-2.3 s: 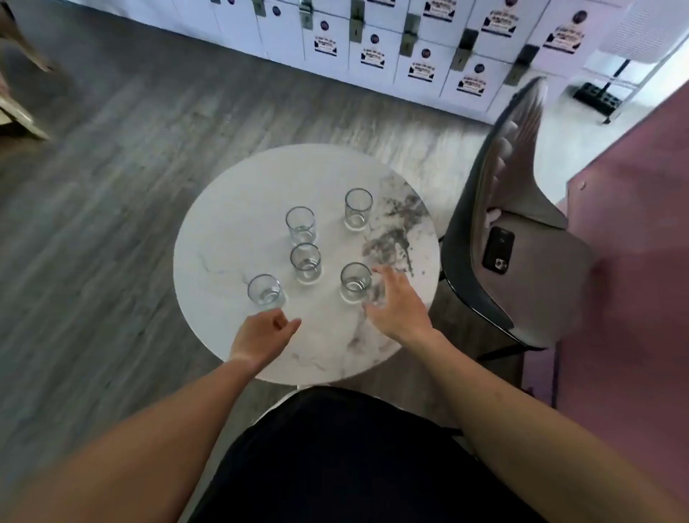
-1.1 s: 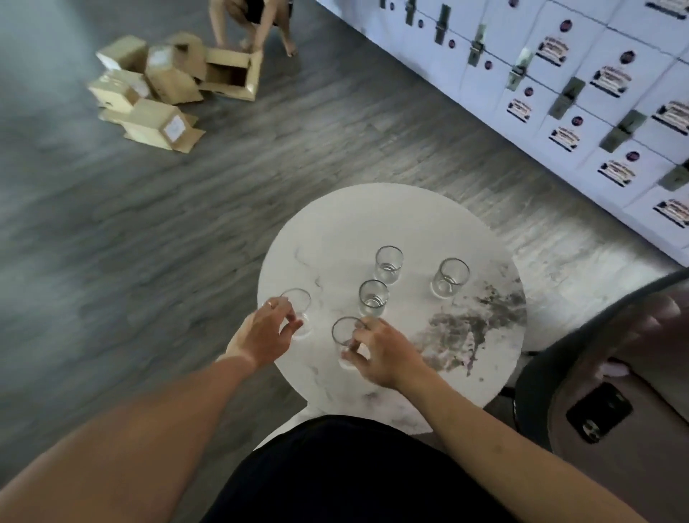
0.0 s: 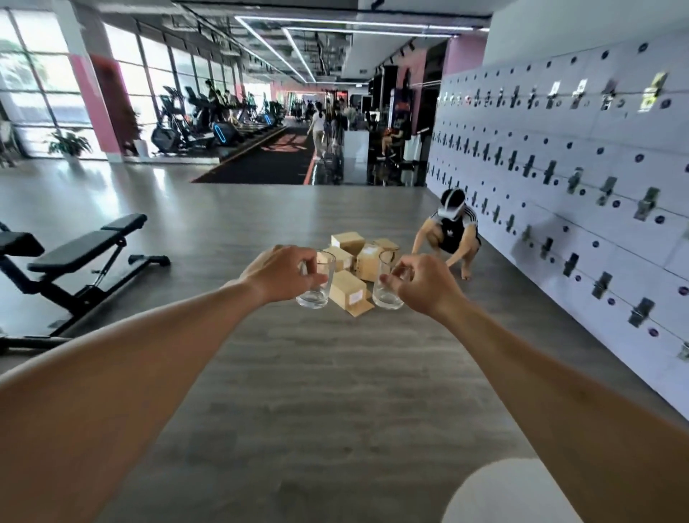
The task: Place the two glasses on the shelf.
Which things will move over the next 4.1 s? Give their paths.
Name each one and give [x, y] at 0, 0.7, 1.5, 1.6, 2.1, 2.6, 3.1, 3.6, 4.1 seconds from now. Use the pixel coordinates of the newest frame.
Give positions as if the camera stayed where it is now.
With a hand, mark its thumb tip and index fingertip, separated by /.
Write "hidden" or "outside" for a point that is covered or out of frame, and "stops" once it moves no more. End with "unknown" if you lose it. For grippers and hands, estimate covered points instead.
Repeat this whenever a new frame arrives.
clear drinking glass: [315, 280] [253, 192] [111, 176] [90, 178] outside outside outside outside outside
clear drinking glass: [390, 281] [303, 186] [165, 170] [145, 171] [21, 163] outside outside outside outside
left hand: [325, 275]/[310, 276] [263, 188]/[253, 191] [118, 173]/[108, 175] [93, 174]/[83, 176] outside outside outside outside outside
right hand: [378, 274]/[390, 279] [297, 187]/[306, 190] [159, 170]/[167, 171] [136, 171]/[145, 171] [14, 166]/[27, 167] outside outside outside outside

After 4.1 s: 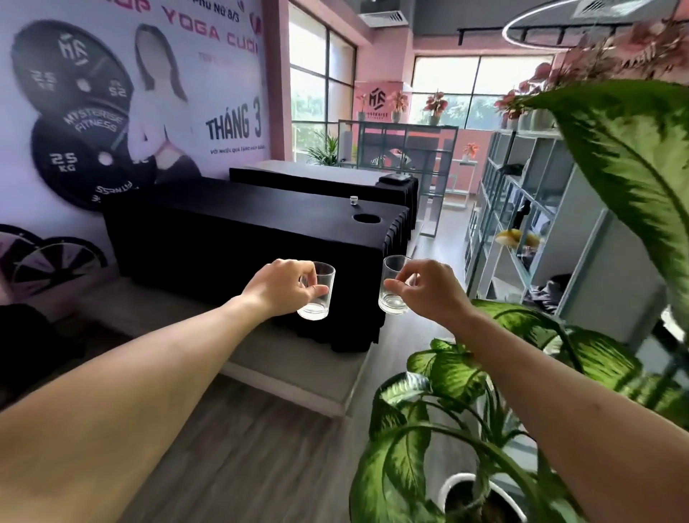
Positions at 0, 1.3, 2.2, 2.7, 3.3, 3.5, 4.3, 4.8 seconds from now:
clear drinking glass: [317, 291] [217, 196] [15, 196] outside outside outside outside outside
clear drinking glass: [396, 285] [259, 187] [74, 180] outside outside outside outside outside
left hand: [325, 289]/[309, 290] [221, 193]/[213, 195] [30, 190]/[19, 191] outside outside outside outside outside
right hand: [385, 283]/[397, 290] [251, 187]/[256, 189] [69, 181]/[77, 181] outside outside outside outside outside

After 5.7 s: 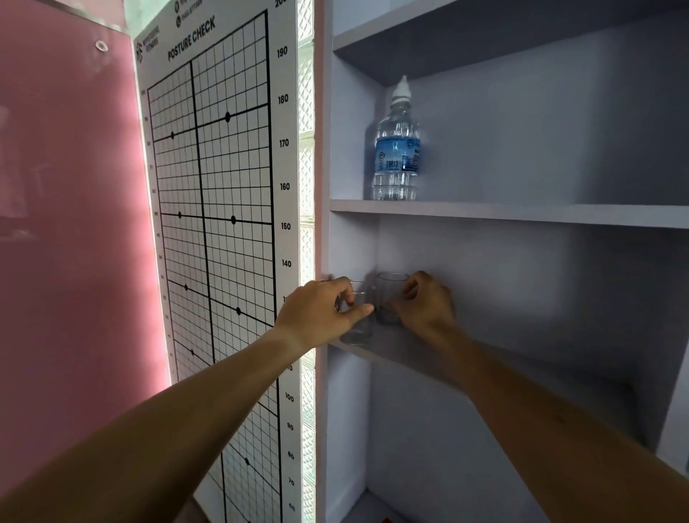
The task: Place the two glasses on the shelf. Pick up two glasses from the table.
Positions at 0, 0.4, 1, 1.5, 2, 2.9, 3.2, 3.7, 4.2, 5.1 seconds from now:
left hand: [370, 306]/[349, 304] [373, 308]/[351, 289] [369, 300]/[355, 289] [342, 321]/[331, 319] [177, 424]/[156, 433] unknown
right hand: [391, 303]/[403, 296] [396, 299]/[387, 293] [386, 314]/[378, 306] [355, 328]/[358, 333] [214, 417]/[220, 414] outside outside outside unknown

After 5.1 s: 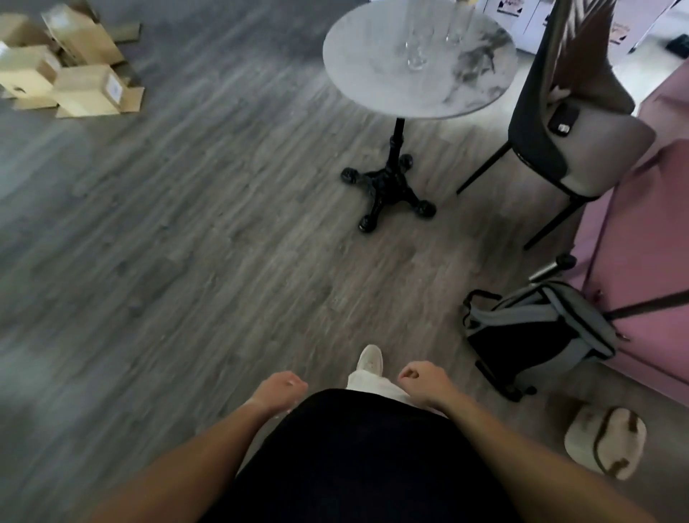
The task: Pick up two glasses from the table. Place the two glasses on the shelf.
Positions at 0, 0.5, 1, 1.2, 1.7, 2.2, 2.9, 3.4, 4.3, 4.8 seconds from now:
clear drinking glass: [416, 30] [416, 30] [416, 30] [416, 30] [416, 30] [416, 30] [387, 14] outside outside outside
clear drinking glass: [418, 52] [418, 52] [418, 52] [418, 52] [418, 52] [422, 52] [415, 44] outside outside outside
left hand: [303, 386]/[300, 397] [329, 239]/[327, 243] [331, 140]/[328, 143] [341, 116]/[338, 120] [369, 66]/[367, 70] [411, 24]/[415, 14] [385, 7]/[380, 14] outside outside outside
right hand: [402, 380]/[398, 389] [401, 255]/[402, 265] [388, 134]/[383, 139] [394, 101]/[390, 100] [419, 49]/[424, 41] [422, 46]/[425, 49] [416, 34]/[419, 34] outside outside outside

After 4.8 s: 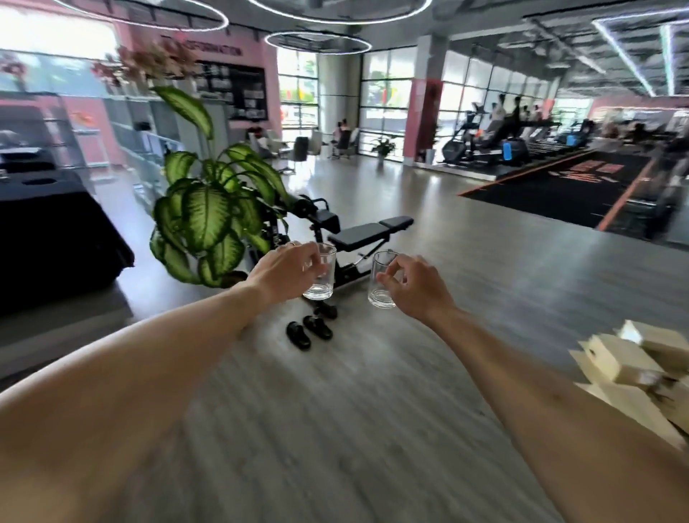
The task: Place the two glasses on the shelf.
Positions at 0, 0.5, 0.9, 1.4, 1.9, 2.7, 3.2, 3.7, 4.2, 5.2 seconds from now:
clear drinking glass: [320, 272] [218, 244] [173, 205] [149, 178] [118, 172] [82, 152] [31, 145] outside outside outside
clear drinking glass: [384, 279] [275, 246] [220, 208] [185, 176] [150, 168] [112, 151] [61, 145] outside outside outside
left hand: [326, 266]/[318, 268] [220, 238]/[213, 241] [177, 201]/[171, 204] [153, 177]/[147, 179] [118, 170]/[114, 172] [83, 150]/[79, 152] [32, 145]/[29, 148] outside outside outside
right hand: [379, 277]/[388, 280] [265, 242]/[273, 242] [213, 206]/[221, 208] [179, 177]/[184, 177] [145, 167]/[150, 168] [107, 152]/[112, 152] [57, 147]/[61, 146] outside outside outside

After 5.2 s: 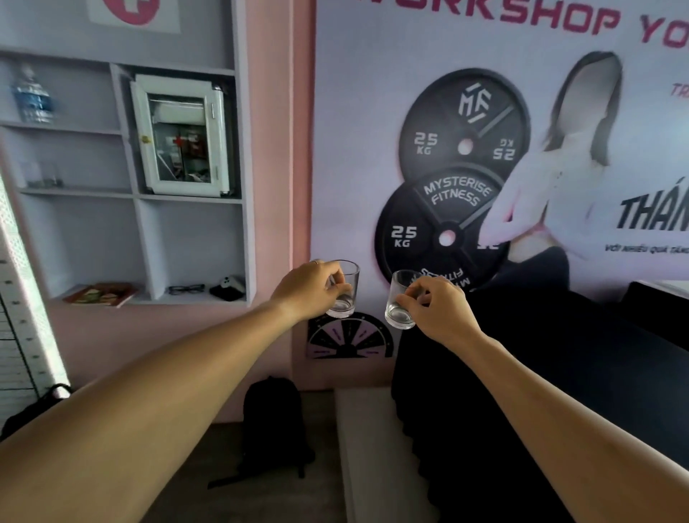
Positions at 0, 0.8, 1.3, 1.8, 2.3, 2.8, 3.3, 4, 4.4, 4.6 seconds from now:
clear drinking glass: [342, 289] [204, 223] [99, 219] [34, 188] [26, 173] [42, 173] [45, 174] [46, 174] [54, 174] [53, 173]
clear drinking glass: [404, 300] [249, 223] [148, 216] [88, 180] [72, 167] stops
left hand: [351, 286]/[340, 288] [208, 221]/[202, 223] [100, 216]/[93, 217] [39, 187]/[32, 189] [31, 170]/[26, 172] [45, 171]/[41, 173] [51, 171]/[43, 171] [55, 171]/[35, 160] [58, 172]/[42, 161] [57, 172]/[40, 161]
right hand: [395, 299]/[408, 303] [245, 223]/[251, 224] [139, 216]/[148, 215] [84, 180]/[90, 181] [66, 164]/[71, 166] [64, 170]/[69, 172] [63, 170]/[73, 164] [66, 168]/[69, 168] [71, 169]/[63, 165] [68, 167]/[64, 162]

